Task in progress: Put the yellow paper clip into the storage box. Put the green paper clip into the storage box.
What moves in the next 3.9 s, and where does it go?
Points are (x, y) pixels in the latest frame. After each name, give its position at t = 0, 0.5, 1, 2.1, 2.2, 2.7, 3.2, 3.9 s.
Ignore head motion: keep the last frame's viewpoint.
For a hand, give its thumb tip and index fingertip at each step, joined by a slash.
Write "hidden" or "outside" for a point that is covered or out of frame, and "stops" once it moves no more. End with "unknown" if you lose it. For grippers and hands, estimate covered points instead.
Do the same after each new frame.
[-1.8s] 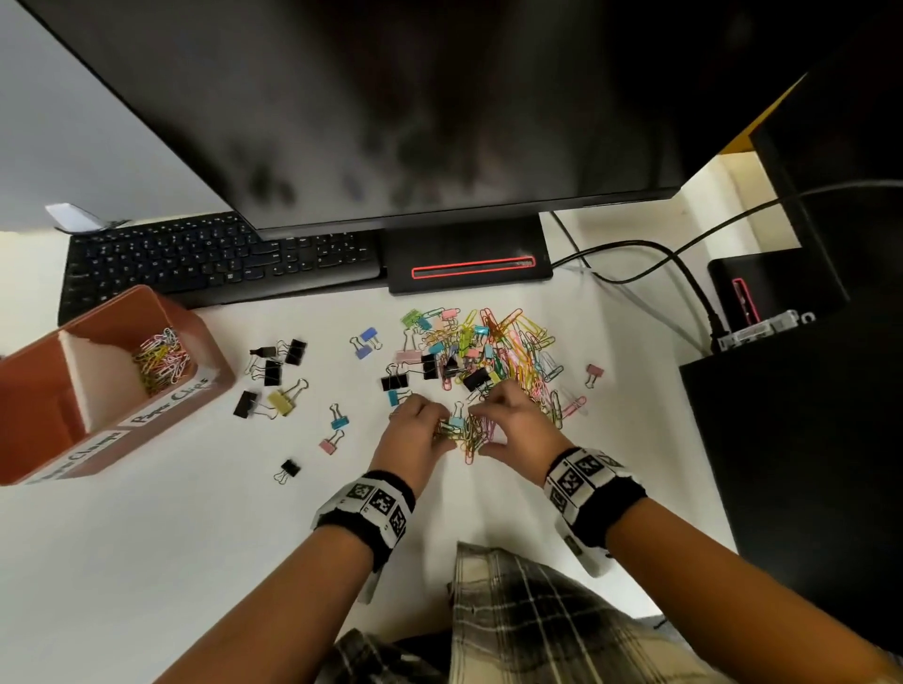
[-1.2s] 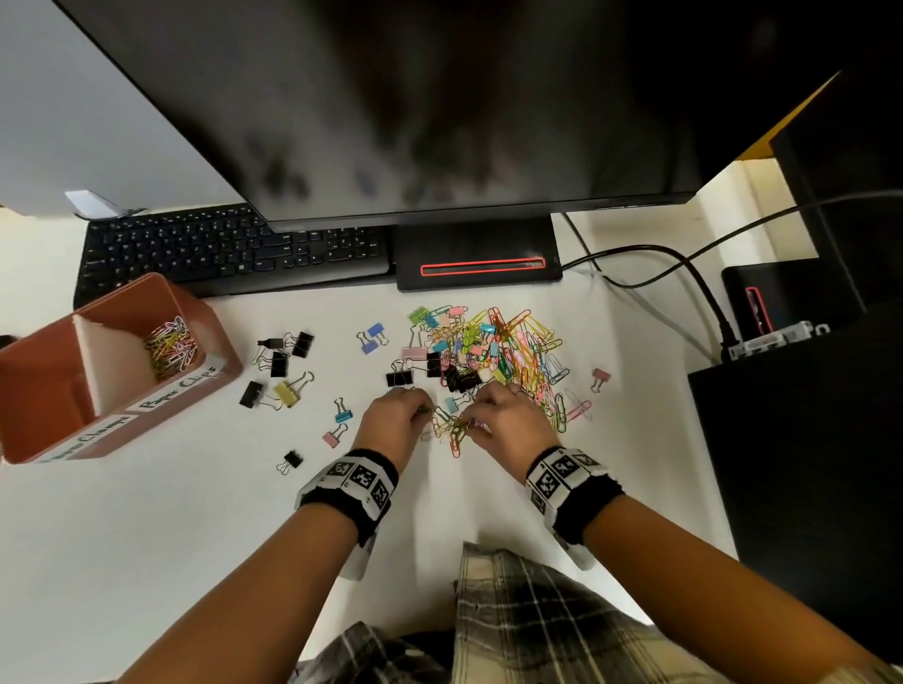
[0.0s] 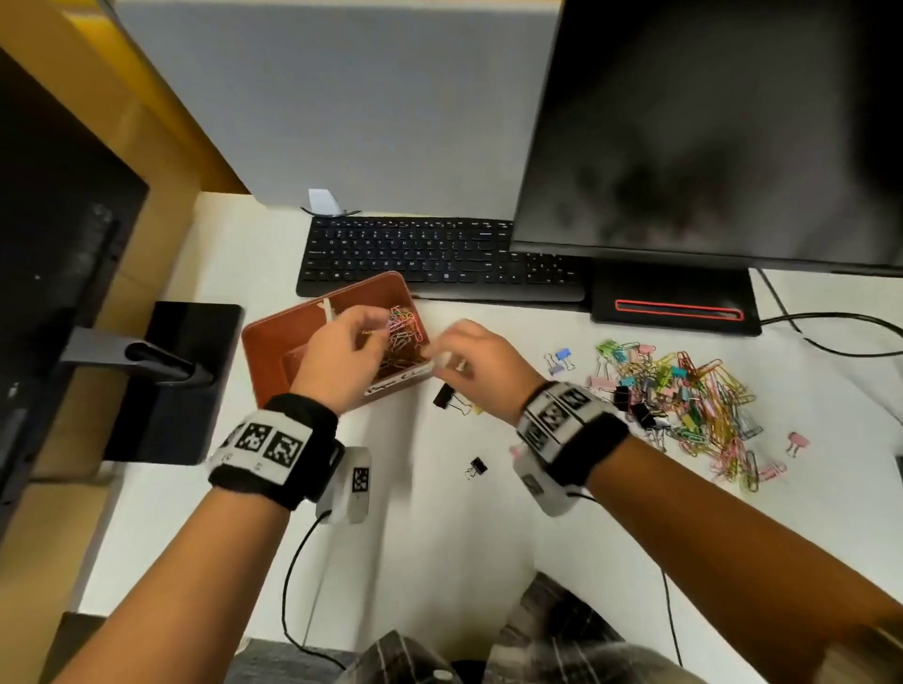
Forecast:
left hand: (382, 329)/(391, 314) (605, 481)/(601, 437) (621, 473)/(624, 444) (605, 460)/(607, 452) (606, 461)/(610, 452) (629, 463)/(630, 456) (628, 462)/(629, 450) (659, 464)/(653, 457)
right hand: (437, 371)/(422, 356) (671, 515)/(667, 468) (646, 483)/(643, 469) (694, 476)/(696, 464) (696, 469)/(698, 452) (722, 462)/(724, 448) (691, 442)/(684, 422) (691, 445)/(690, 439)

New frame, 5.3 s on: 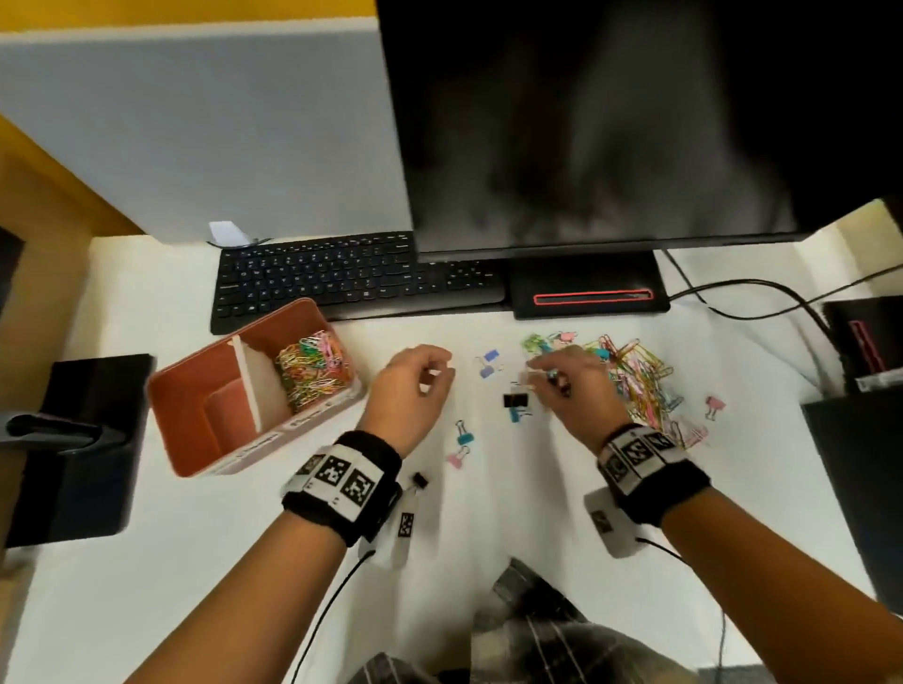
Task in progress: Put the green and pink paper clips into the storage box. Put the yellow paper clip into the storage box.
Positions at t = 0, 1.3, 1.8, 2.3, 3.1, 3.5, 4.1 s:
bunch of green paper clips: hidden hidden (595, 397) (599, 393) (332, 336) (283, 369) hidden
bunch of pink and yellow paper clips: hidden (630, 386) (619, 387) (625, 383) (384, 314) (295, 344) hidden
left hand: (446, 368)/(451, 358) (600, 383)/(620, 359) (579, 395)/(590, 387) (596, 400)/(598, 390) (343, 357)/(339, 348) (267, 318)/(292, 332) (520, 363)/(517, 332)
right hand: (530, 379)/(524, 371) (621, 408)/(623, 354) (620, 400)/(613, 376) (621, 393)/(619, 381) (394, 339)/(392, 322) (294, 351)/(298, 332) (586, 359)/(572, 333)

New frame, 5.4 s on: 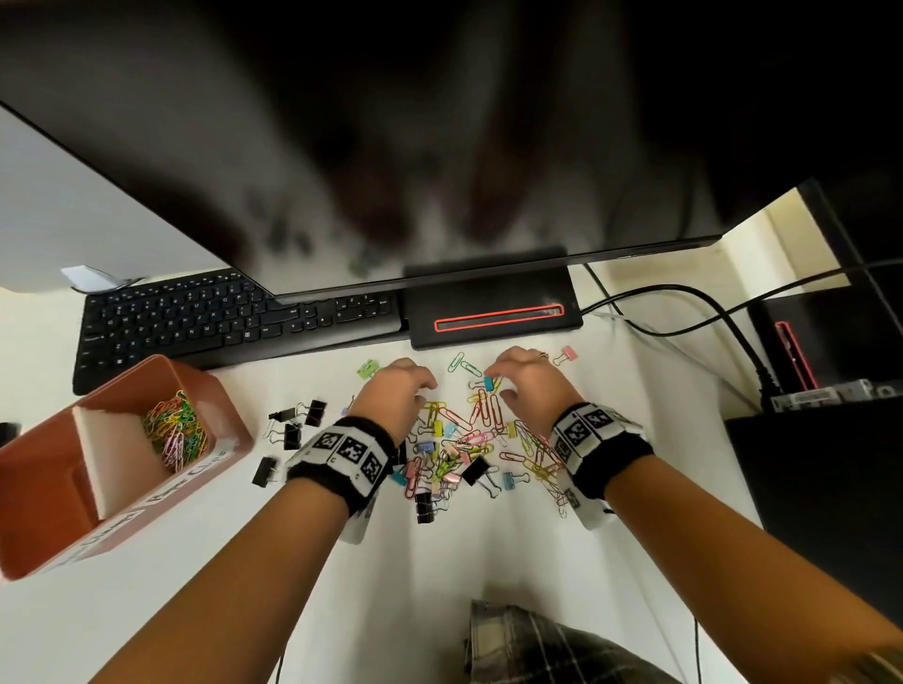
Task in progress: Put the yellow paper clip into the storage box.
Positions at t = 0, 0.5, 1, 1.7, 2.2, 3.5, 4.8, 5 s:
yellow paper clip: hidden hidden hidden hidden (444, 415) (442, 413) (123, 408) hidden
green paper clip: (471, 368) (471, 368) (471, 368) (471, 368) (471, 368) hidden (134, 418) (139, 419)
left hand: (418, 389)/(433, 380) (425, 401)/(424, 400) (439, 411)/(435, 409) (448, 415)/(461, 401) (433, 413)/(431, 411) (431, 421)/(432, 408) (124, 422)/(121, 423) (99, 437)/(116, 409)
right hand: (507, 387)/(487, 371) (514, 393)/(509, 392) (494, 410)/(479, 401) (488, 405)/(479, 398) (473, 398)/(459, 396) (475, 391)/(462, 374) (151, 418)/(146, 414) (114, 444)/(125, 396)

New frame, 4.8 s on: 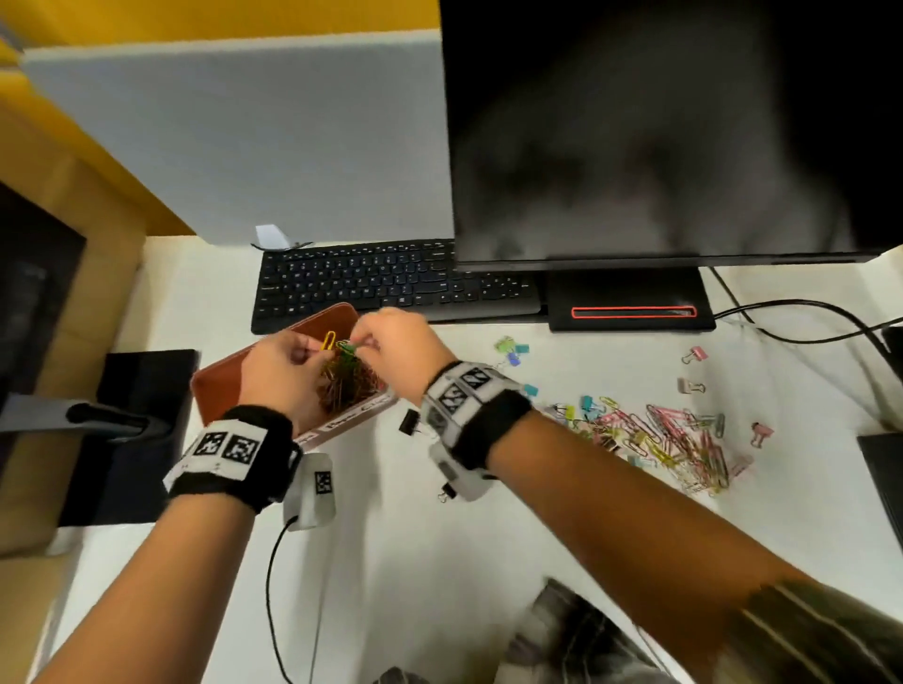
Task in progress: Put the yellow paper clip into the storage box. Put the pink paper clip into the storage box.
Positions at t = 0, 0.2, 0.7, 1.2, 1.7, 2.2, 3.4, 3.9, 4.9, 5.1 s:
bunch of pink paper clips: hidden hidden hidden hidden hidden hidden (654, 413) (718, 431) (683, 417) (650, 383)
left hand: (328, 351)/(325, 352) (301, 363)/(310, 343) (552, 439)/(554, 413) (542, 432)/(564, 404) (597, 430)/(590, 415) (590, 423)/(583, 418) (596, 410)/(598, 409) (640, 445)/(643, 446) (604, 425)/(615, 416) (550, 382)/(554, 379)
right hand: (363, 347)/(355, 345) (322, 367)/(328, 331) (642, 461)/(639, 440) (667, 453)/(655, 417) (609, 431)/(598, 399) (643, 420)/(635, 418) (661, 413)/(650, 410) (718, 437)/(713, 436) (690, 419)/(679, 417) (654, 385)/(643, 382)

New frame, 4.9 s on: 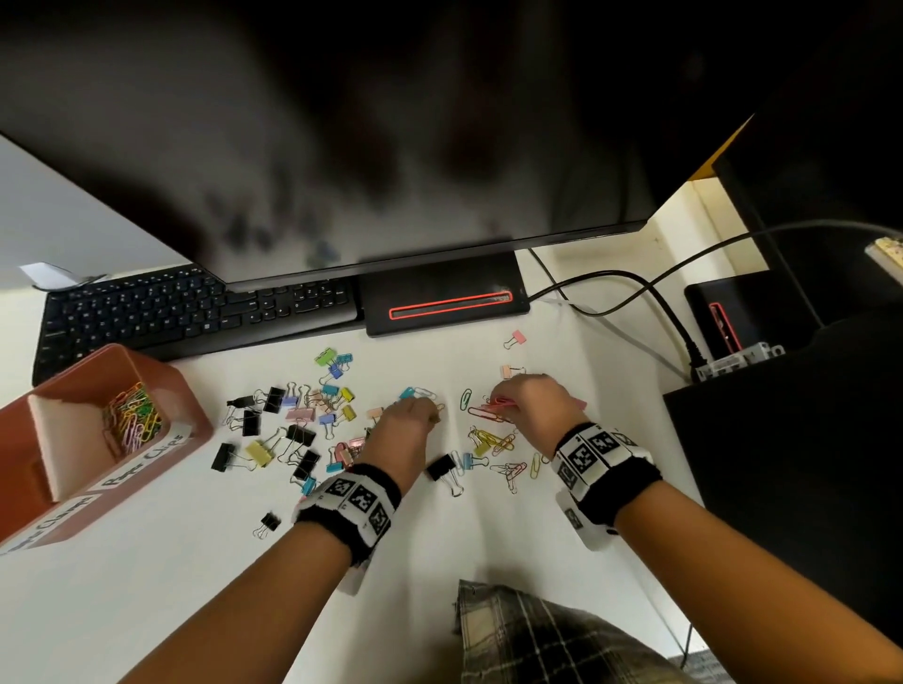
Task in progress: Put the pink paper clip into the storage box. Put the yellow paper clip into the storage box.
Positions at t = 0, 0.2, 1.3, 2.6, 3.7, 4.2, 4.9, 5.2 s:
bunch of pink paper clips: (495, 405) (439, 381) hidden hidden hidden hidden hidden hidden
pink paper clip: hidden hidden hidden (352, 473) (435, 413) (432, 406) (465, 407) (454, 408)
bunch of yellow paper clips: hidden hidden hidden hidden (483, 437) (483, 437) (483, 437) (474, 413)
left hand: (420, 427)/(433, 415) (328, 399)/(334, 395) (274, 477)/(282, 452) (342, 475)/(346, 467) (423, 406)/(437, 390) (416, 396)/(422, 397) (463, 410)/(456, 394) (452, 408)/(453, 407)
right hand: (500, 406)/(494, 405) (440, 383)/(435, 381) (361, 455)/(358, 449) (434, 419)/(425, 398) (505, 407)/(498, 401) (477, 399)/(465, 402) (501, 441)/(502, 444) (499, 414)/(495, 417)

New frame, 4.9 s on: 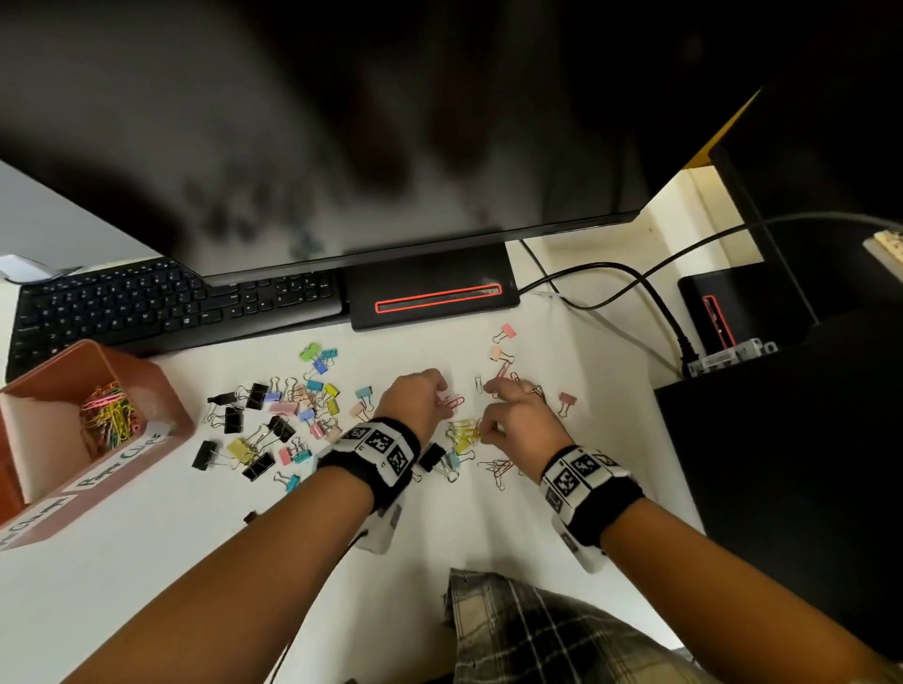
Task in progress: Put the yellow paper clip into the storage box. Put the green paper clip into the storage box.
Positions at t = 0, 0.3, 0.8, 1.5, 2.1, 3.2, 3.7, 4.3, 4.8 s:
pink paper clip: (451, 403) (441, 404) (433, 401) (421, 389) hidden hidden hidden hidden hidden
bunch of yellow paper clips: (464, 433) (460, 410) (448, 417) (436, 424) (45, 414) hidden hidden hidden hidden
yellow binder clip: hidden hidden hidden hidden hidden (456, 447) (456, 447) (461, 427) (447, 386)
bunch of pale pink and green paper clips: hidden hidden hidden hidden hidden hidden (538, 429) (532, 459) (521, 445)
left hand: (449, 406)/(443, 390) (439, 404)/(439, 403) (432, 402)/(430, 399) (423, 387)/(421, 391) (70, 415)/(72, 419) (426, 424)/(428, 418) (448, 428)/(456, 419) (447, 417)/(450, 422) (441, 420)/(449, 406)
right hand: (488, 438)/(490, 441) (487, 410)/(482, 413) (463, 409)/(456, 404) (473, 419)/(462, 417) (92, 419)/(92, 406) (536, 459)/(531, 427) (539, 438)/(530, 424) (525, 475)/(525, 465) (518, 447)/(514, 444)

